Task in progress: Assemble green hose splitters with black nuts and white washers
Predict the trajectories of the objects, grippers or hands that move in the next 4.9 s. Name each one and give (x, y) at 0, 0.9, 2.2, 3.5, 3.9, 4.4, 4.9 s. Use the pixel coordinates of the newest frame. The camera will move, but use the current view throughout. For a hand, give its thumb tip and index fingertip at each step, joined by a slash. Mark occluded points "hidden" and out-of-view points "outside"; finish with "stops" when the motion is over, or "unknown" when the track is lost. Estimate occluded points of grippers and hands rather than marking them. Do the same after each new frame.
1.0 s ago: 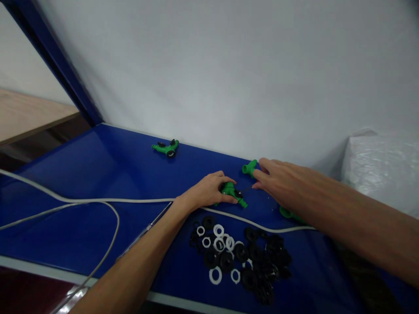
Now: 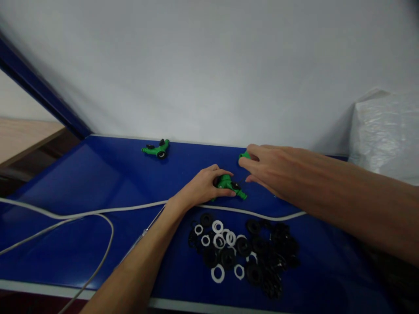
right hand: (251, 178)/(245, 175) (250, 176)/(243, 173) (248, 178)/(245, 172) (249, 174)/(244, 174) (247, 176)/(241, 174) (245, 176)/(237, 171) (245, 173)/(242, 171)

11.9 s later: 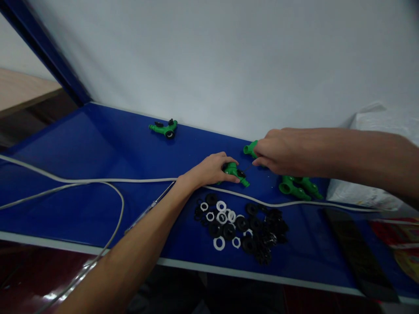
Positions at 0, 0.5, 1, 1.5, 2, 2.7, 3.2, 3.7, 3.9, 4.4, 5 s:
green hose splitter: (234, 172) (234, 173) (234, 172) (234, 172) (234, 173) (233, 171) (235, 164) (237, 164) (240, 162) (244, 160) (243, 163)
screwdriver with red and purple handle: hidden hidden hidden (261, 163) (274, 206) (283, 193) (268, 165) (266, 169) (269, 168) (272, 168) (265, 168)
small black valve knob: hidden hidden hidden hidden hidden (263, 197) (247, 167) (243, 169) (245, 168) (249, 167) hidden
left hand: (240, 182)/(239, 165) (240, 182)/(239, 166) (240, 182)/(238, 166) (240, 182)/(240, 165) (243, 185)/(241, 164) (235, 180)/(235, 164) (238, 171)/(242, 157) (239, 174)/(247, 155) (243, 174)/(249, 153) (243, 172)/(249, 151) (254, 174)/(252, 155)
right hand: (259, 162)/(266, 166) (254, 166)/(257, 167) (257, 165)/(247, 162) (276, 169)/(264, 169) (266, 210)/(262, 203) (263, 201)/(258, 192) (247, 170)/(247, 164) (247, 171)/(243, 166) (248, 169)/(245, 165) (252, 170)/(251, 168) (250, 167)/(247, 167)

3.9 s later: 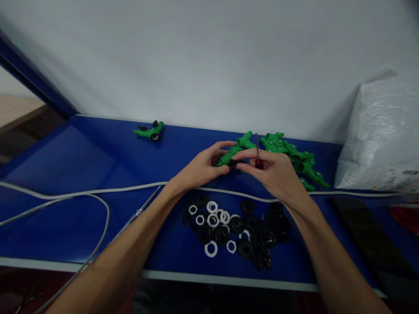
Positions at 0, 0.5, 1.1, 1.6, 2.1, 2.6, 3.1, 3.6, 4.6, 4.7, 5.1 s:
screwdriver with red and purple handle: (259, 160) (262, 160) (255, 161) (253, 158) (266, 153) (274, 221) (269, 214) (274, 161) (242, 152) (242, 151) (252, 150)
left hand: (231, 170)/(237, 146) (231, 168)/(236, 144) (242, 169)/(240, 148) (237, 163)/(238, 145) (233, 161)/(231, 145) (228, 159)/(231, 146) (226, 158)/(230, 146) (226, 167)/(231, 146) (227, 166)/(231, 146) (229, 160)/(232, 145) (231, 160)/(232, 148)
right hand: (235, 165)/(233, 160) (240, 165)/(240, 162) (238, 162)/(235, 162) (237, 160)/(233, 158) (251, 156)/(246, 168) (267, 220)/(257, 216) (266, 214)/(261, 219) (245, 173)/(248, 173) (220, 159)/(229, 157) (221, 158)/(229, 156) (227, 157)/(231, 158)

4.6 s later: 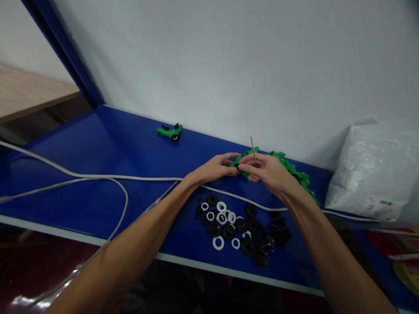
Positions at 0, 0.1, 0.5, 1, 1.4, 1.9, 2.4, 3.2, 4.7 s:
screwdriver with red and purple handle: (255, 162) (256, 161) (264, 162) (303, 273) (300, 254) (283, 192) (272, 173) (268, 173) (251, 158)
left hand: (238, 173)/(242, 156) (242, 168)/(243, 156) (244, 167)/(243, 157) (242, 166)/(241, 157) (241, 166)/(240, 157) (241, 165)/(240, 156) (237, 161)/(239, 156) (237, 162)/(240, 156) (236, 175)/(240, 156)
right hand: (237, 165)/(242, 164) (238, 164)/(242, 164) (244, 164)/(244, 166) (283, 261)/(268, 279) (284, 239)/(269, 253) (277, 196)/(269, 194) (268, 173)/(260, 172) (266, 174)/(256, 172) (267, 161)/(256, 162)

